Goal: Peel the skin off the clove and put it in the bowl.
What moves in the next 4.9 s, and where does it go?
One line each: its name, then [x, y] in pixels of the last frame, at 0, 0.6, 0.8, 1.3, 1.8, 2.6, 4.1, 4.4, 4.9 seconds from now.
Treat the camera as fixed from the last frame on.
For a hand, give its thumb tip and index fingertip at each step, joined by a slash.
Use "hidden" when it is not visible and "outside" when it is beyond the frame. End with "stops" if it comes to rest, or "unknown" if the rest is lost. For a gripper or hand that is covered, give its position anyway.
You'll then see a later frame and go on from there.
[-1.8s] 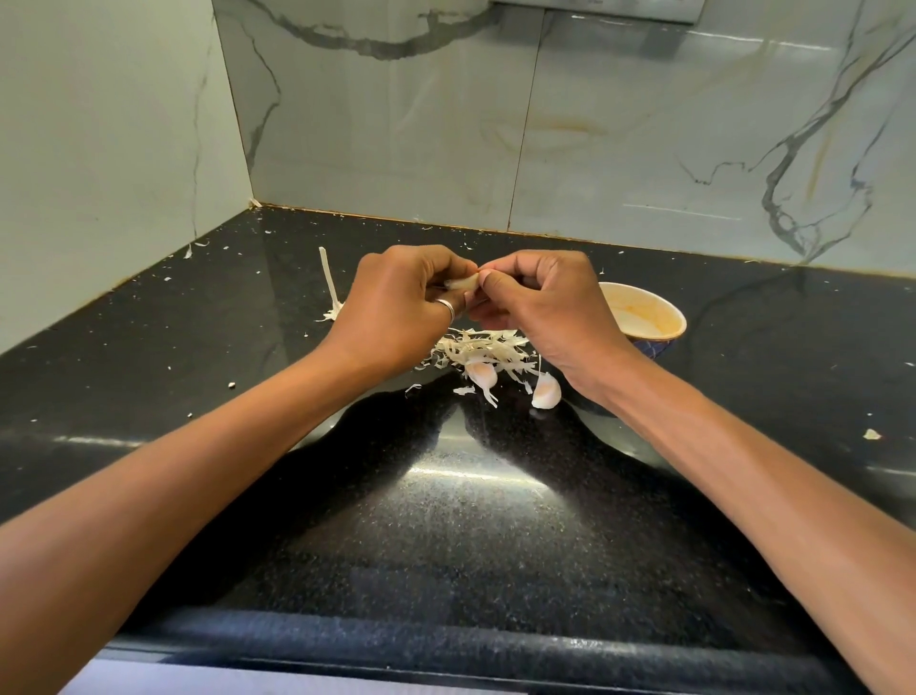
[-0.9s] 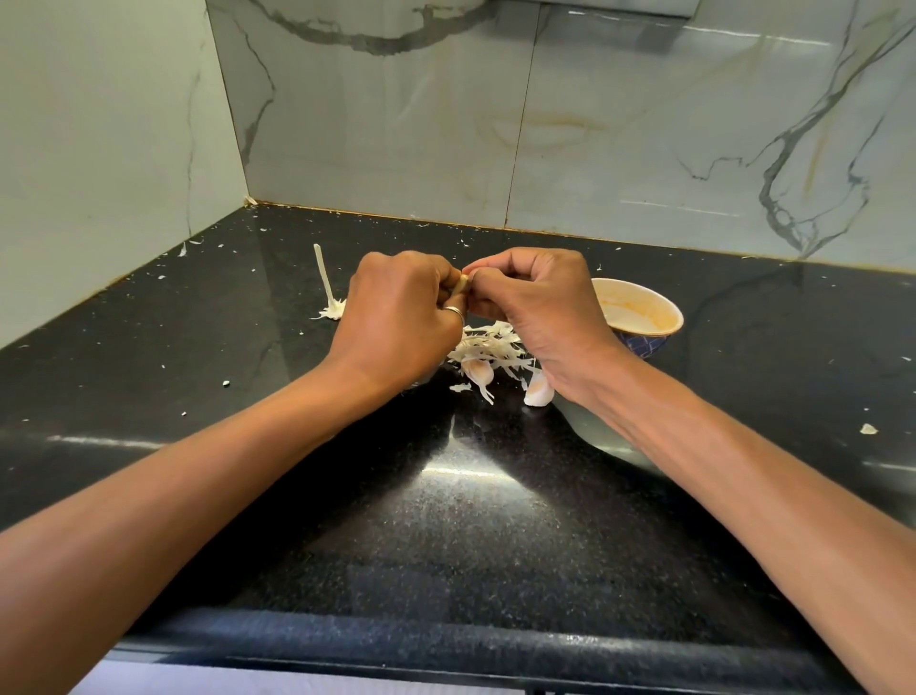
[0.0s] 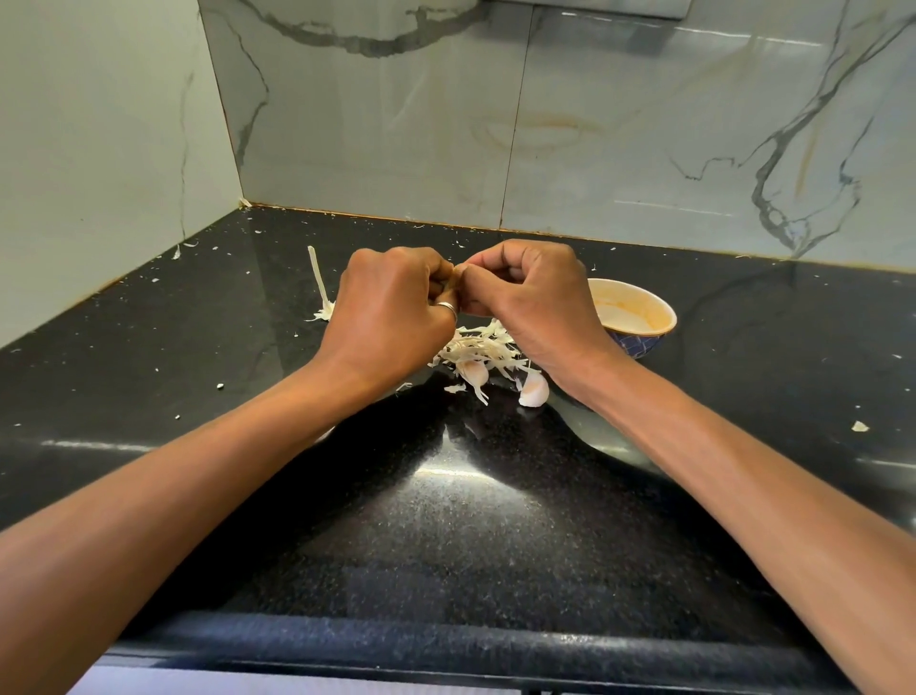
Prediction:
garlic clove: [457, 274] [459, 280] [463, 283] [466, 276] [458, 262] [431, 243] [462, 271] stops
left hand: [450, 283]/[459, 275] [457, 290]/[463, 272] [464, 293]/[468, 248] [470, 283]/[472, 268] [463, 271]/[465, 252] [435, 234]/[440, 225] [463, 281]/[469, 264] [464, 282]/[468, 265] [464, 279]/[464, 259]
right hand: [462, 275]/[458, 277] [473, 276]/[466, 285] [472, 277]/[470, 287] [473, 272]/[475, 282] [461, 264]/[478, 283] [479, 280]/[476, 296] [479, 263]/[466, 276] [478, 275]/[466, 277] [474, 278]/[466, 271]

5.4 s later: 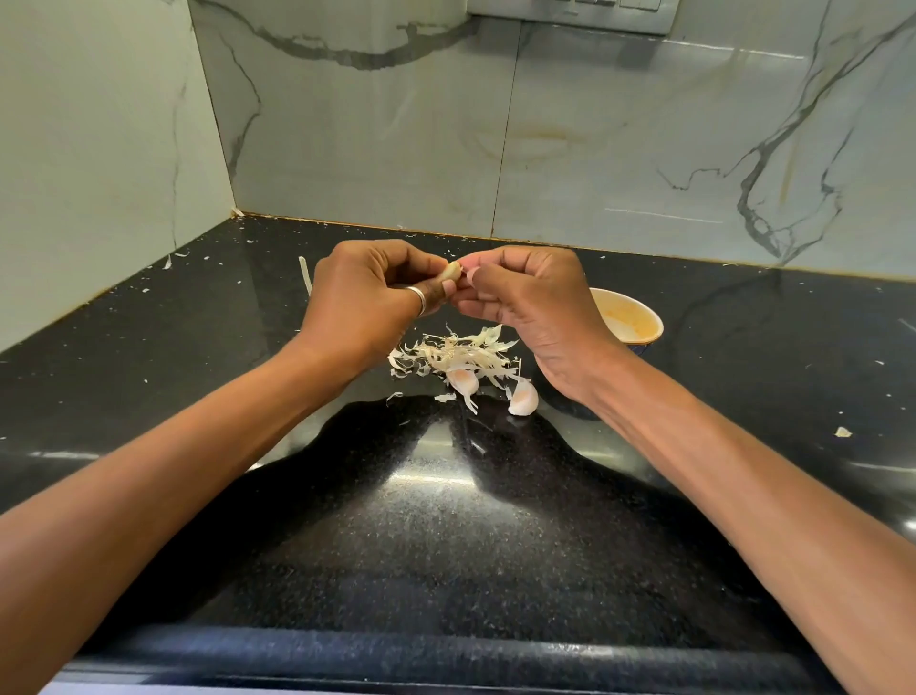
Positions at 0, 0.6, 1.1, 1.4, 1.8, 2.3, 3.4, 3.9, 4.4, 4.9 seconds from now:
garlic clove: [451, 272] [452, 279] [452, 281] [432, 249] [426, 244] [437, 257] [445, 262] [446, 263] [453, 274] [455, 275]
left hand: [453, 286]/[449, 271] [457, 293]/[449, 272] [459, 297]/[456, 270] [443, 262]/[437, 237] [423, 241]/[422, 229] [427, 248]/[432, 241] [434, 253]/[438, 246] [441, 269]/[448, 249] [441, 280]/[445, 259] [447, 283]/[450, 255]
right hand: [470, 279]/[458, 273] [470, 282]/[462, 280] [471, 287]/[465, 297] [470, 295]/[466, 306] [473, 302]/[464, 309] [476, 279]/[461, 276] [479, 283]/[494, 302] [453, 280]/[451, 253] [453, 292]/[460, 277] [457, 295]/[461, 281]

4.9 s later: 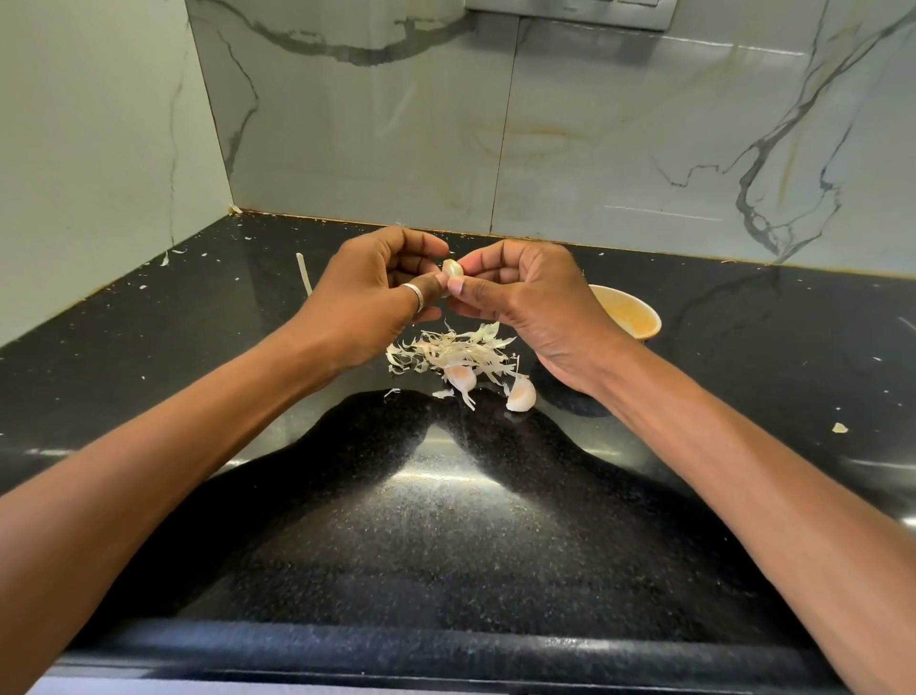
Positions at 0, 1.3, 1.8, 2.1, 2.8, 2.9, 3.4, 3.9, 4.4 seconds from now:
garlic clove: [452, 271] [460, 269] [453, 274] [467, 261] [458, 271] [455, 272] [449, 281] [450, 295] [445, 301]
left hand: [445, 279]/[447, 251] [451, 282]/[442, 274] [445, 279]/[438, 277] [450, 288]/[445, 286] [434, 275]/[444, 281] [432, 277]/[441, 283] [421, 277]/[435, 285] [429, 286]/[439, 290] [429, 289]/[434, 300]
right hand: [454, 291]/[458, 277] [461, 279]/[464, 261] [462, 276]/[465, 269] [476, 266]/[479, 264] [456, 289]/[464, 260] [453, 295]/[459, 259] [444, 299]/[450, 271] [441, 309]/[442, 284] [435, 313]/[435, 295]

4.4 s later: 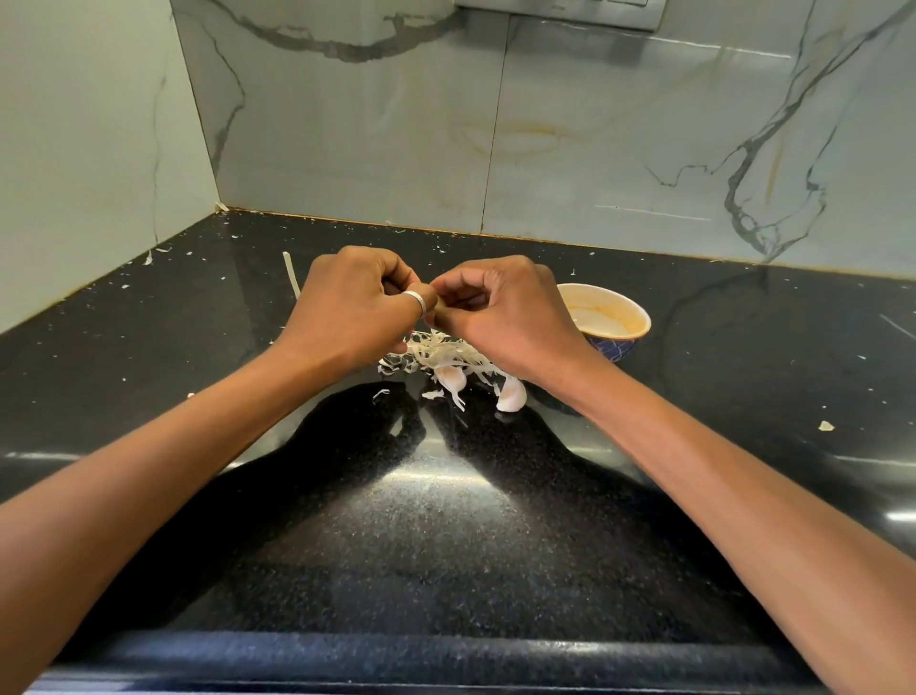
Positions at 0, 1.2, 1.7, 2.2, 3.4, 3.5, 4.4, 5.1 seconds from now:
garlic clove: [435, 301] [442, 298] [437, 305] [435, 303] [447, 285] [445, 285] [444, 294] [444, 297]
right hand: [425, 312]/[425, 295] [435, 299]/[440, 290] [437, 311]/[434, 302] [429, 310]/[428, 297] [445, 288]/[444, 279] [444, 290]/[443, 280] [435, 294]/[442, 284] [435, 295]/[444, 297]

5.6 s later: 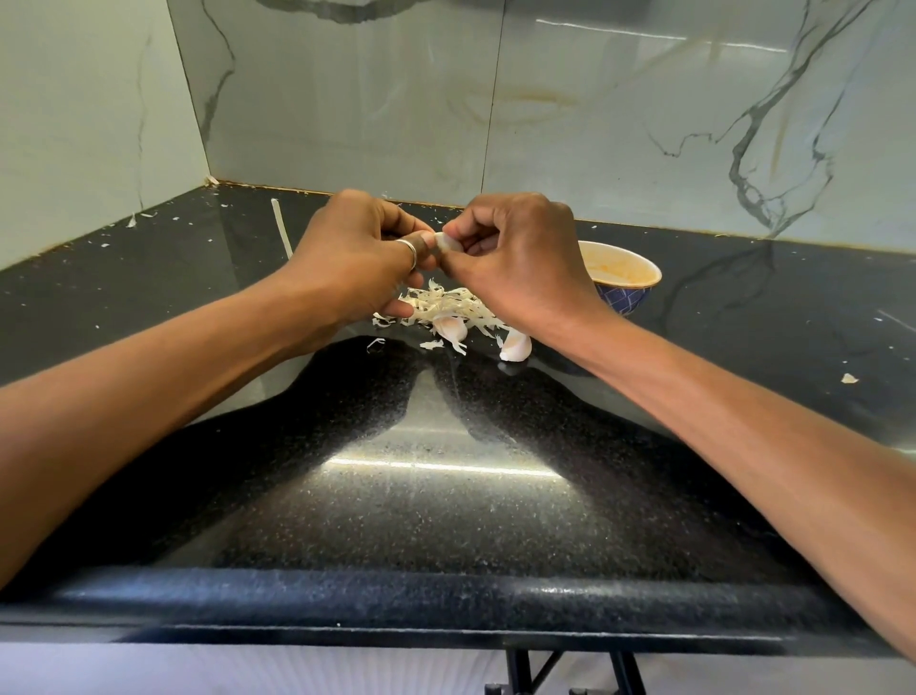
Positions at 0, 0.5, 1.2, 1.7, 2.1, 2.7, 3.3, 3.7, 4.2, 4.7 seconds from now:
garlic clove: [447, 244] [444, 250] [439, 240] [448, 225] [452, 216] [447, 224] [455, 226] [454, 220] [451, 220] [451, 229]
left hand: [433, 236]/[439, 245] [424, 243]/[435, 257] [413, 238]/[434, 249] [412, 229]/[417, 247] [433, 222]/[443, 216] [442, 222]/[440, 223] [417, 202]/[412, 211] [433, 221]/[432, 211] [447, 220]/[447, 219] [421, 206]/[422, 202]
right hand: [439, 241]/[445, 249] [440, 254]/[444, 257] [431, 256]/[440, 236] [443, 251]/[451, 223] [456, 227]/[451, 222] [447, 229]/[446, 232] [465, 234]/[451, 225] [461, 227]/[452, 221] [452, 220]/[451, 224] [459, 238]/[447, 227]

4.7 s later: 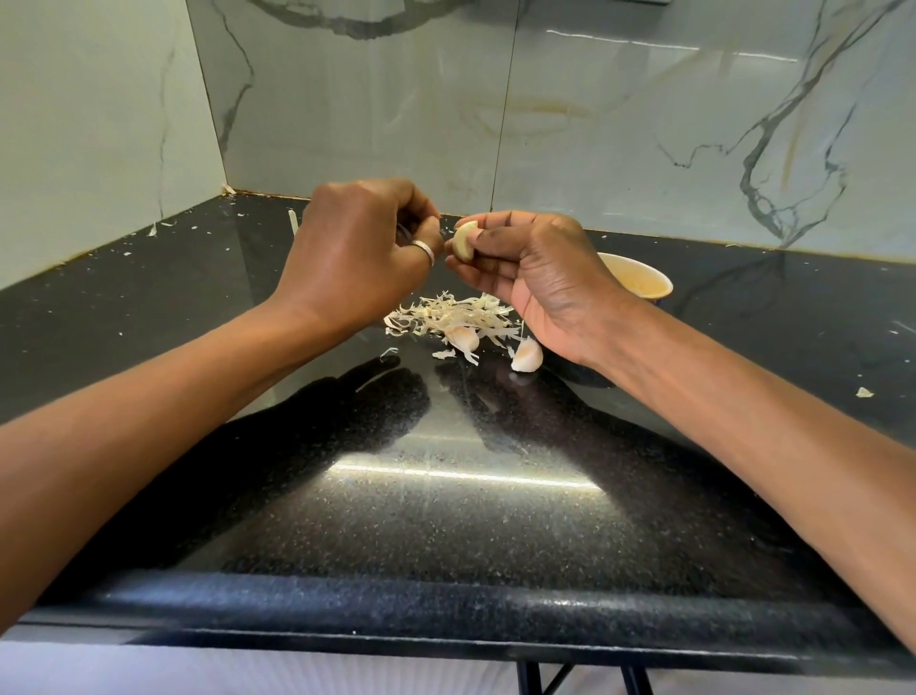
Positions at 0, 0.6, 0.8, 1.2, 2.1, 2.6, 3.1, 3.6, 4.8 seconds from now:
garlic clove: [464, 241] [451, 238] [453, 235] [467, 221] [466, 226] [457, 232] [462, 249] [468, 246] [479, 248]
left hand: [435, 219]/[436, 214] [446, 219]/[443, 231] [429, 217]/[429, 230] [421, 222]/[436, 207] [456, 227]/[458, 219] [451, 225]/[439, 232] [438, 216]/[425, 223] [425, 214]/[417, 222] [460, 250]/[469, 225]
right hand: [471, 250]/[459, 239] [456, 264]/[447, 243] [464, 255]/[453, 236] [478, 240]/[466, 215] [474, 230]/[469, 222] [463, 238]/[453, 227] [464, 254]/[452, 241] [468, 251]/[457, 241] [482, 240]/[462, 258]

